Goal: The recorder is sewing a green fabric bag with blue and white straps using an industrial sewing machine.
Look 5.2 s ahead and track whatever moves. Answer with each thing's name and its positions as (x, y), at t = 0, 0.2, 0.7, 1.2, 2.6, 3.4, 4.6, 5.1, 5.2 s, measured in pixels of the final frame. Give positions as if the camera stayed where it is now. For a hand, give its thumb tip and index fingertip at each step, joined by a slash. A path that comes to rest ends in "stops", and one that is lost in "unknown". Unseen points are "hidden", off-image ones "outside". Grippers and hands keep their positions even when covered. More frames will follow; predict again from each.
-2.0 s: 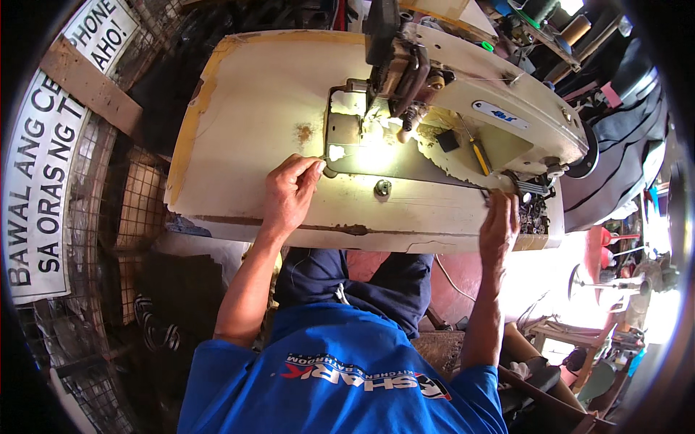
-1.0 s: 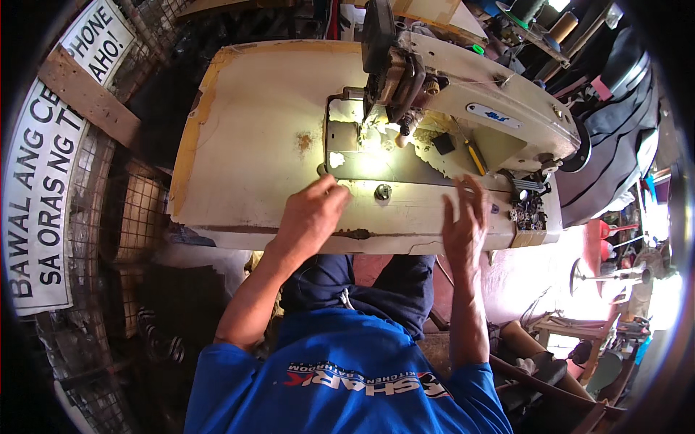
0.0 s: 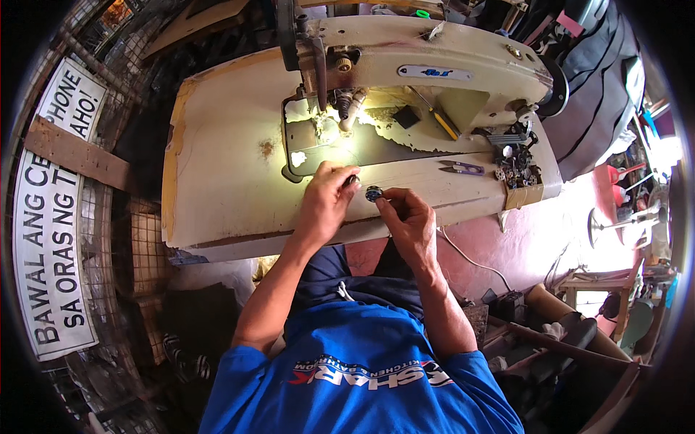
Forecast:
small round bobbin: (374, 194) (356, 194) hidden hidden hidden hidden hidden hidden hidden
black sewing machine handwheel: (555, 88) (555, 88) (555, 88) (555, 88) (555, 88) (569, 94) (568, 97) stops
left hand: (361, 183)/(360, 170) (348, 190)/(356, 177) (349, 191)/(354, 174) (338, 182)/(347, 169) (284, 236)/(294, 231) (312, 176)/(320, 173) (297, 214)/(301, 214) (301, 220)/(302, 218) (301, 222)/(302, 220)
right hand: (383, 204)/(385, 198) (363, 202)/(366, 195) (365, 201)/(367, 198) (381, 192)/(382, 189) (570, 55)/(575, 56) (563, 69)/(566, 72) (563, 62)/(562, 65) stops

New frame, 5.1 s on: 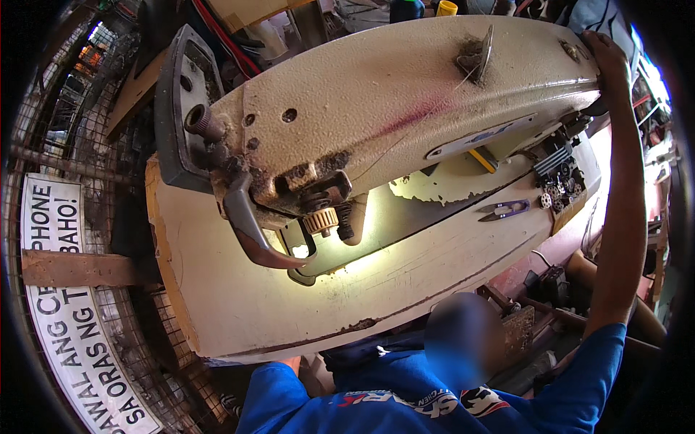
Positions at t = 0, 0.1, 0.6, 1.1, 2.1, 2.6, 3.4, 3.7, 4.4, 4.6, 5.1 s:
black sewing machine handwheel: (599, 78) (598, 80) (594, 71) (602, 57) (601, 83) stops
thin sewing thread: (434, 109) (434, 109) (434, 109) (396, 136) (330, 186) (333, 195) (325, 205) (324, 182) (236, 275) (220, 294) (223, 420)
left hand: (324, 276)/(325, 271) (325, 278)/(326, 273) (336, 302)/(335, 297) (383, 331)/(378, 299) (331, 205)/(339, 204) (322, 221)/(333, 222) (314, 242)/(324, 235) (322, 198)/(329, 201) (212, 329)/(209, 326) (188, 356)/(183, 352) outside

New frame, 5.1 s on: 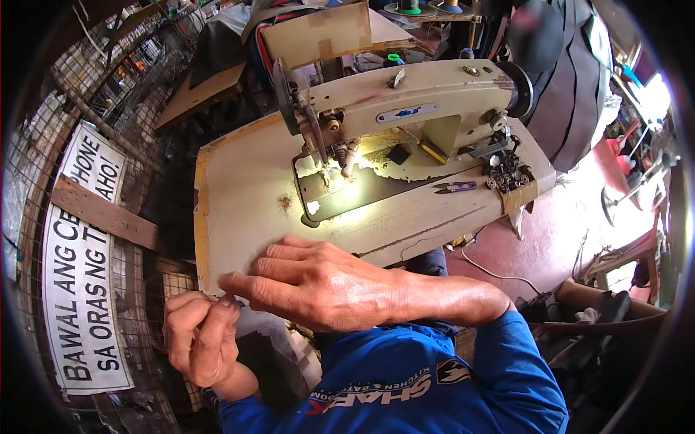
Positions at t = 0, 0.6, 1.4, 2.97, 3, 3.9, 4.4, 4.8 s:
thin sewing thread: (223, 296) (222, 367) (333, 162) (303, 140) stops
left hand: (244, 305)/(228, 297) (208, 377)/(204, 380) (310, 164)/(296, 152) (287, 156)/(284, 137) stops
right hand: (274, 305)/(236, 280) (286, 371)/(261, 359) (359, 171)/(363, 165) (320, 157)/(327, 141) (321, 158)/(328, 141) (318, 158)/(323, 140) (319, 151)/(325, 138) (319, 151)/(324, 135)

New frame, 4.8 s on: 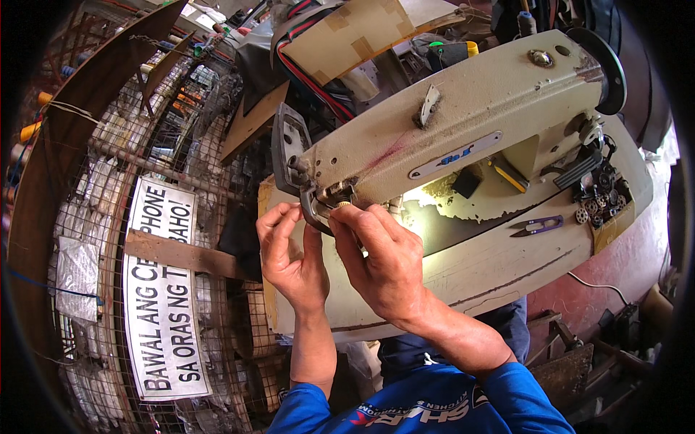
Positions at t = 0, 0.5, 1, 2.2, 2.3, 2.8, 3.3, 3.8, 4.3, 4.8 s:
thin sewing thread: (320, 210) (319, 210) (316, 208) (340, 269) (345, 268) (372, 265) (358, 224) (419, 265) (383, 220) (374, 220)
left hand: (317, 222)/(301, 207) (314, 222)/(302, 206) (315, 220)/(301, 206) (333, 283)/(332, 279) (351, 294)/(350, 288) (352, 269)/(346, 242) (327, 218)/(337, 213) (413, 279)/(416, 264) (380, 219)/(380, 220) (372, 224)/(370, 217)
right hand: (340, 229)/(339, 214) (339, 229)/(338, 215) (336, 228)/(333, 214) (345, 286)/(349, 255) (334, 278)/(340, 247) (379, 281)/(372, 274) (376, 234)/(382, 244) (429, 269)/(432, 264) (386, 221)/(398, 210) (380, 215)/(380, 214)

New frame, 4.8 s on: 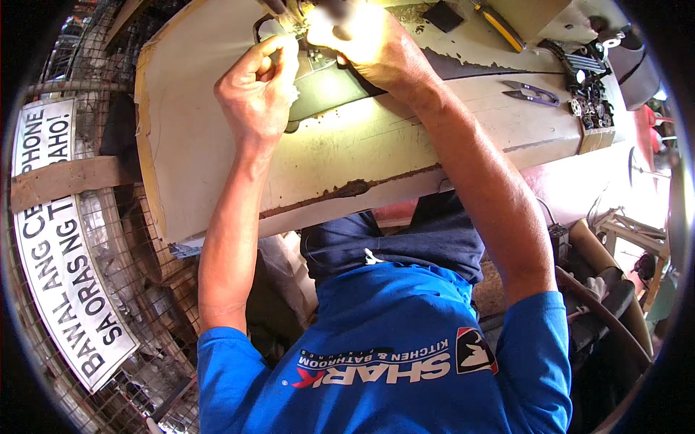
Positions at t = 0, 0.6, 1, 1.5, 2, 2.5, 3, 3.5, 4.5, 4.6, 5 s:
left hand: (294, 48)/(292, 39) (293, 63)/(294, 57) (289, 61)/(296, 57) (303, 64)/(302, 47) (298, 66)/(299, 44) (302, 65)/(299, 44) (302, 66)/(297, 46) (302, 68)/(298, 46) (314, 57)/(309, 48) (311, 60)/(307, 49) (304, 61)/(303, 64)
right hand: (318, 22)/(316, 24) (330, 37)/(339, 35) (332, 31)/(339, 34) (337, 27)/(339, 30) (336, 30)/(331, 30) (337, 34)/(342, 30) (338, 33)/(344, 31) (335, 32)/(336, 26) (327, 35)/(331, 33) (327, 35)/(333, 33) (329, 36)/(328, 23)

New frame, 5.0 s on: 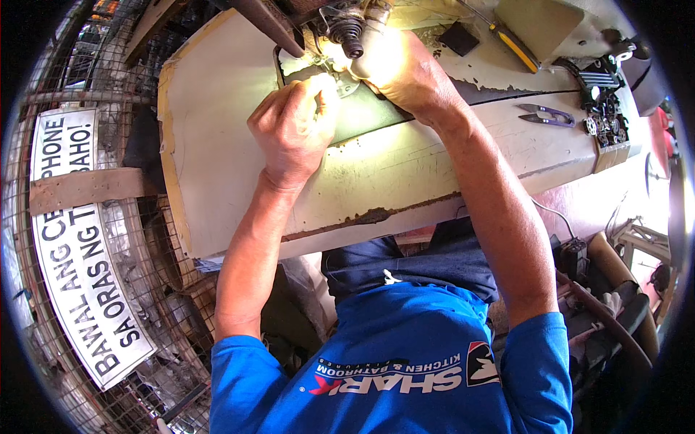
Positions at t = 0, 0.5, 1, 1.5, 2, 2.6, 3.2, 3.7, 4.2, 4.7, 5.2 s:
thin sewing thread: hidden hidden hidden hidden hidden hidden (415, 143) (344, 95) (332, 77) (335, 66) (337, 62)
left hand: (325, 89)/(324, 94) (324, 86)/(326, 81) (324, 83)/(326, 78) (317, 79)/(317, 76) (314, 79)/(318, 79) (316, 76)/(315, 72) (391, 173)/(420, 139) (336, 100)/(335, 94) (321, 89)/(321, 87) (327, 83)/(325, 84) (331, 81)/(328, 84)
right hand: (348, 66)/(346, 51) (359, 62)/(366, 56) (358, 61)/(364, 54) (350, 60)/(356, 55) (341, 67)/(349, 62) (335, 65)/(341, 61) (413, 163)/(416, 158) (358, 96)/(358, 88) (361, 79)/(359, 71) (379, 72)/(384, 61) (379, 71)/(388, 65)

